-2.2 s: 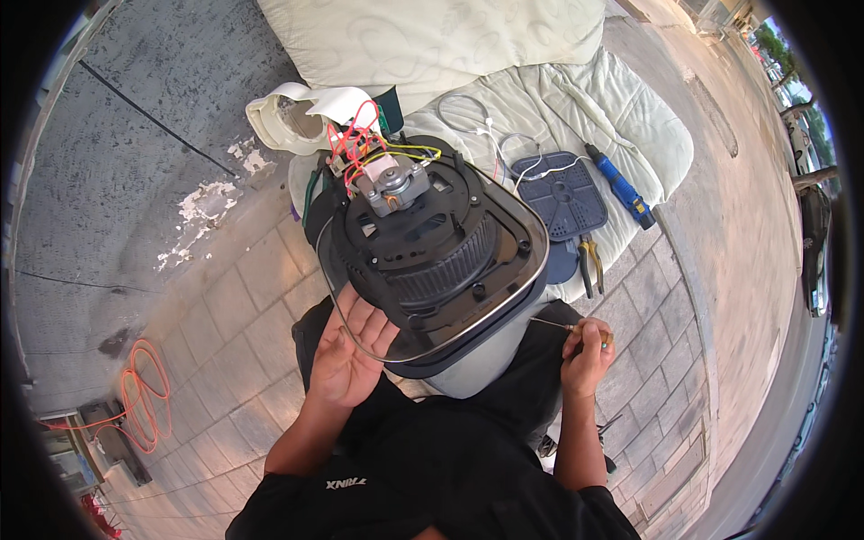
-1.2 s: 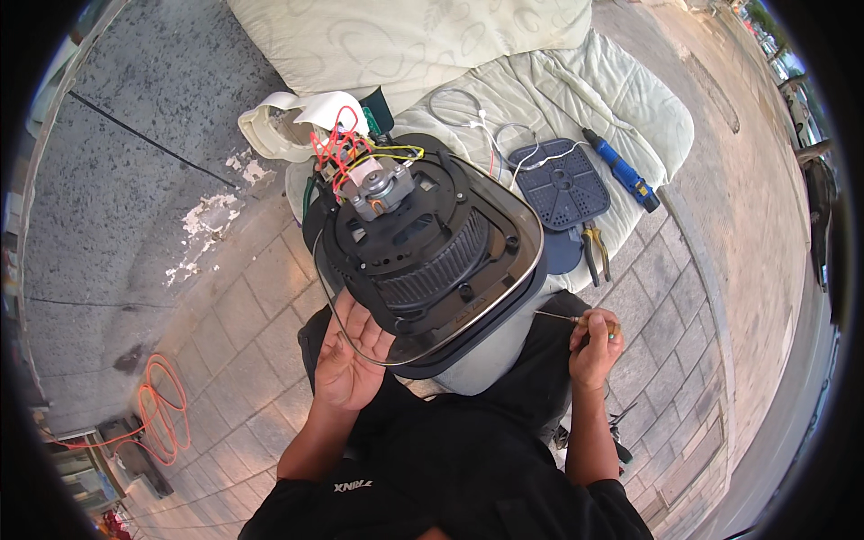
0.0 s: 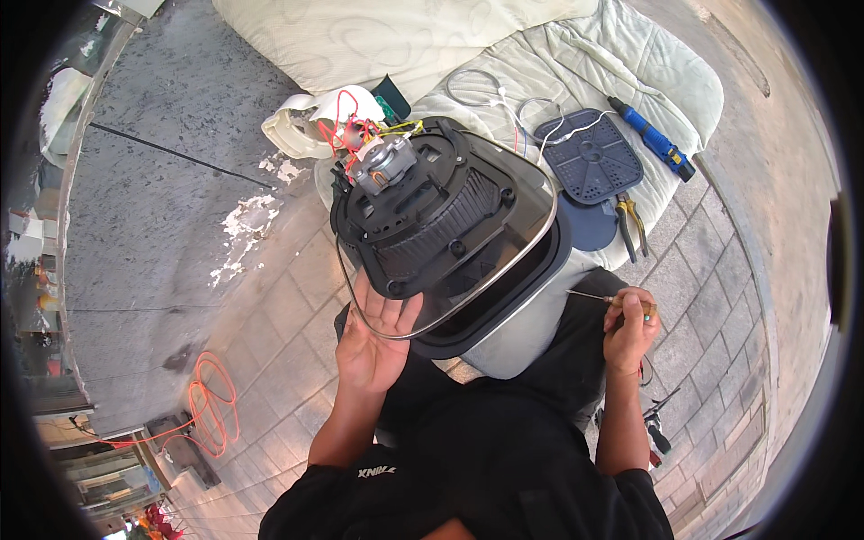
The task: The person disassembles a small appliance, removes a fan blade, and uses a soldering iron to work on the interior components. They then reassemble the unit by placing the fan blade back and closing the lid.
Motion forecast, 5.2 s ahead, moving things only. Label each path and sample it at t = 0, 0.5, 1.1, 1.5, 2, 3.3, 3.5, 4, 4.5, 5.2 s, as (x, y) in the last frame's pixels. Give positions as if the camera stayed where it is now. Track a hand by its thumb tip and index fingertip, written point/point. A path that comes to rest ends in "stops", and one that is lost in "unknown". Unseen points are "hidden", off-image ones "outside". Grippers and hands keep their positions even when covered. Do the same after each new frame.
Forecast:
glass air fryer lid with motor housing: (429, 223) (425, 207) (320, 89) (300, 82) (301, 90) (301, 90) (301, 90) (301, 90) (305, 83) (298, 85)
thin screwdriver with amber handle: (622, 302) (624, 302) (625, 303) (624, 301) (673, 311) (654, 431) (655, 423) hidden hidden hidden
silver metal fan blade: hidden hidden (317, 85) (297, 76) (298, 86) stops
small metal nut: hidden hidden (319, 85) (300, 76) hidden hidden hidden (304, 80) stops
left hand: (355, 319)/(370, 261) (338, 303)/(358, 249) (230, 165)/(251, 147) (231, 133)/(246, 138) (227, 144)/(234, 136) (241, 160)/(239, 158) (237, 184)/(237, 183) (283, 166)/(254, 158) (288, 143)/(255, 126) (295, 145)/(256, 127)
right hand: (633, 294)/(623, 293) (632, 294)/(622, 293) (635, 295)/(626, 293) (639, 294)/(626, 295) (687, 311)/(679, 304) (660, 434)/(660, 431) (662, 425)/(662, 425) (665, 414)/(672, 420) (650, 332)/(657, 325) (579, 258)/(586, 240)

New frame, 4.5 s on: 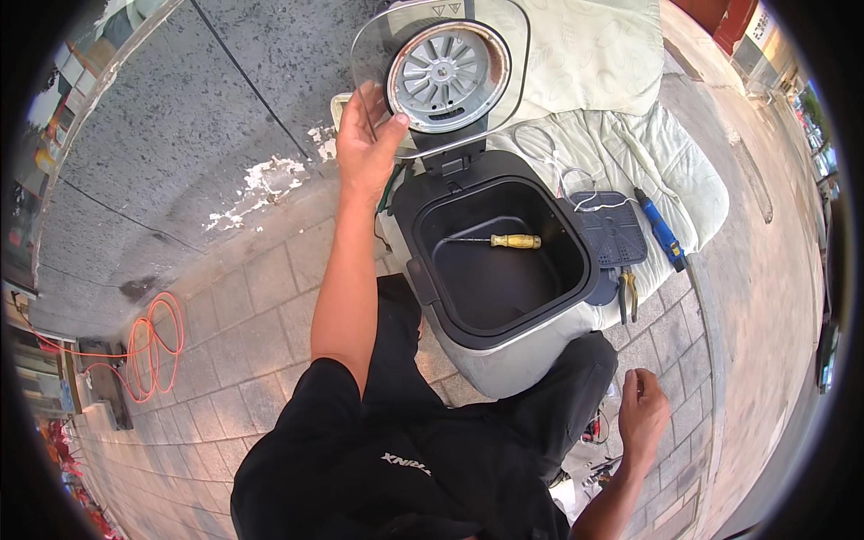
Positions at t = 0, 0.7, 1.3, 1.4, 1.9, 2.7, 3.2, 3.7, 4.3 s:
left hand: (402, 114)/(368, 86) (410, 119)/(373, 86) (409, 124)/(369, 90) (405, 122)/(366, 91) (407, 123)/(368, 90) (410, 122)/(373, 89) (409, 124)/(374, 92) (411, 125)/(377, 94) (425, 130)/(387, 97)
right hand: (634, 376)/(638, 374) (600, 297)/(606, 286) (541, 274)/(550, 236) (508, 282)/(507, 242) (475, 287)/(447, 276) (485, 295)/(466, 282) (471, 295)/(455, 258) (482, 160)/(486, 154) (450, 86)/(465, 84)

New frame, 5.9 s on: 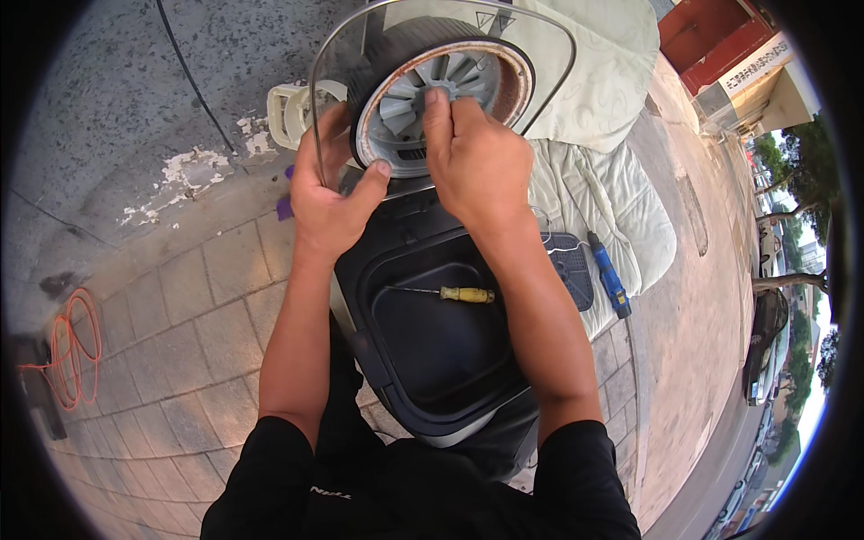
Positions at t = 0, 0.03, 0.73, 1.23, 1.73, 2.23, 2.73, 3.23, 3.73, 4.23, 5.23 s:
right hand: (436, 117)/(455, 115) (437, 117)/(457, 118) (439, 115)/(460, 116) (439, 115)/(457, 110) (435, 111)/(457, 129) (433, 100)/(448, 124) (434, 104)/(442, 124) (442, 99)/(451, 119) (458, 99)/(441, 119) (460, 106)/(452, 114) (440, 109)/(453, 104)

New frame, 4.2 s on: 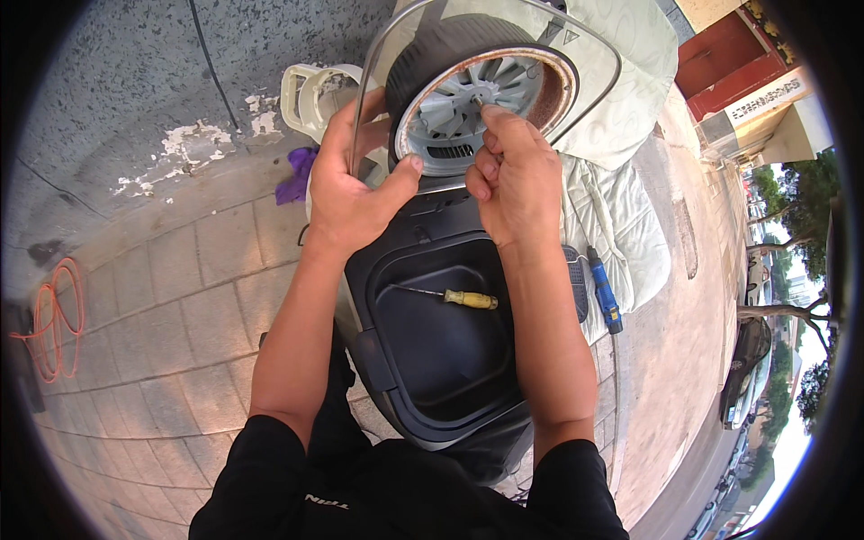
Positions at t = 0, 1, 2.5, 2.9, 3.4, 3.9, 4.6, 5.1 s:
glass air fryer lid with motor housing: (485, 105) (485, 107) (483, 102) (482, 103) (482, 102) (484, 102) (475, 104) (461, 96)
silver metal fan blade: (477, 99) (474, 100) (472, 94) (470, 94) (469, 94) (469, 93) (468, 225) (416, 323)
small metal nut: (481, 103) hidden (458, 307) stops
left hand: (417, 164)/(380, 91) (418, 163)/(379, 90) (418, 158)/(383, 89) (415, 157)/(379, 90) (413, 158)/(380, 91) (418, 157)/(379, 89) (413, 157)/(374, 91) (404, 149)/(367, 89)
right hand: (497, 111)/(486, 117) (475, 111)/(490, 107) (542, 145)/(550, 132) (518, 108)/(527, 102) (515, 94)/(499, 106) (520, 92)/(506, 104) (508, 203)/(506, 219) (438, 335)/(455, 338)

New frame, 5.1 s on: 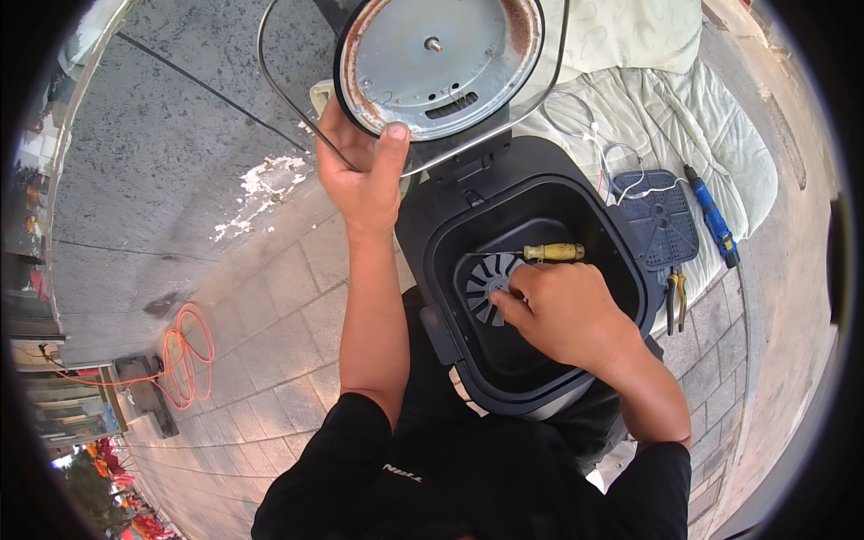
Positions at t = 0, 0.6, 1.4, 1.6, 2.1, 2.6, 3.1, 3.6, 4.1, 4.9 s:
glass air fryer lid with motor housing: (436, 51) (393, 43) (392, 54) (392, 56) (448, 49) (447, 49) (447, 50) (442, 51) (438, 50) (449, 50)
blue electric screwdriver: (713, 217) (713, 217) (708, 208) (707, 208) (723, 353) (686, 394) (719, 395) (684, 411) (677, 409) (669, 405)
left hand: (399, 126)/(350, 88) (356, 120)/(343, 117) (357, 129)/(336, 113) (360, 134)/(340, 113) (391, 118)/(355, 91) (404, 119)/(366, 88) (401, 117)/(364, 86) (397, 118)/(360, 89) (397, 120)/(359, 87) (406, 123)/(356, 87)
right hand: (507, 299)/(530, 299) (678, 320)/(681, 318) (706, 223)/(718, 204) (702, 221)/(713, 203) (742, 340)/(724, 318) (698, 396)/(691, 392) (731, 399)/(713, 396) (693, 404)/(678, 410) (686, 409)/(673, 413) (661, 432)/(658, 361)

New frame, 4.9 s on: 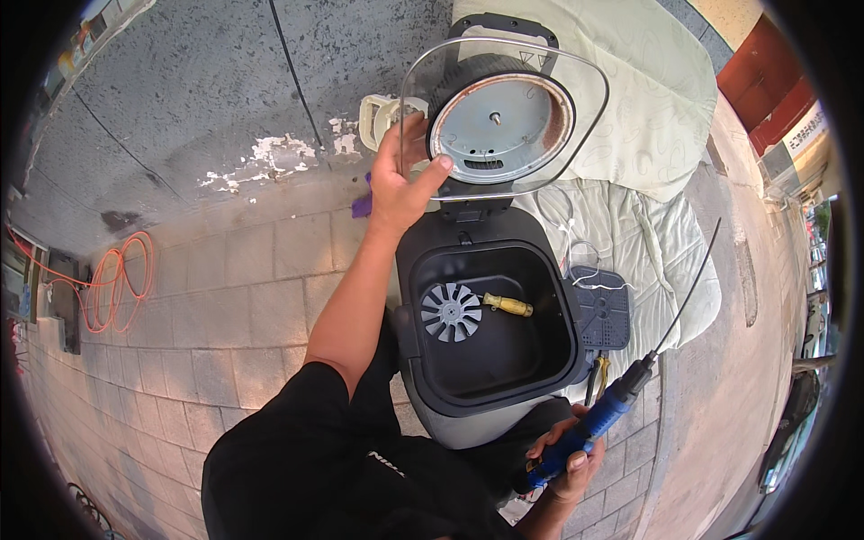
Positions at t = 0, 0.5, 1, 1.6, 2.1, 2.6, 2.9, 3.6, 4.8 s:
blue electric screwdriver: (587, 427) (540, 407) (530, 403) (526, 404) (525, 402) (517, 399) (497, 392) (495, 396) (495, 376)
right hand: (576, 457)/(576, 408) (523, 442)/(532, 387) (510, 436)/(519, 387) (509, 436)/(516, 387) (508, 435)/(514, 388) (506, 439)/(507, 391) (503, 434)/(487, 381) (501, 436)/(481, 392) (510, 419)/(478, 383)

